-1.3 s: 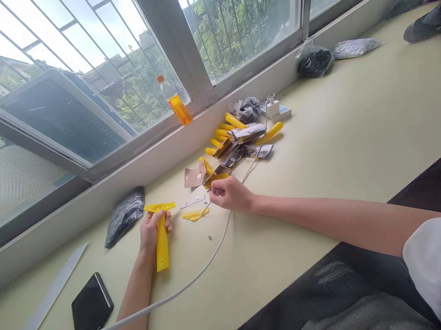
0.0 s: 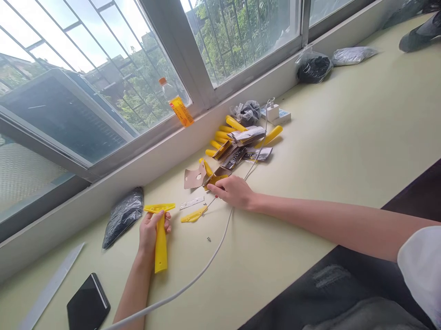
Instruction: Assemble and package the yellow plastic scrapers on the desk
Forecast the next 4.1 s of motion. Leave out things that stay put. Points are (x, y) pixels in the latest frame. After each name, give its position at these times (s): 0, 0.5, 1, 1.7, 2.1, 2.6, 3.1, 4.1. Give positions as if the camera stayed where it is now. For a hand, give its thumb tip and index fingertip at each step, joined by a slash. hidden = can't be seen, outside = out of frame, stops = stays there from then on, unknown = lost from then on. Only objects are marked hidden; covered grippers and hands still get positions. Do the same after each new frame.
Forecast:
yellow T-shaped plastic scraper: (161, 234) hidden hidden (173, 237) stops
black smartphone: (87, 304) (87, 304) (87, 304) (87, 304) (102, 297) (104, 298) (105, 298) (116, 269)
small screwdriver: (214, 199) (211, 192) (214, 189) (211, 201) (214, 201) (216, 202) stops
right hand: (210, 185)/(223, 197) (209, 178)/(216, 188) (213, 181)/(218, 186) (215, 200)/(216, 199) (218, 199)/(219, 197) (218, 195)/(220, 194) (213, 191)/(211, 186) (215, 201)/(210, 202)

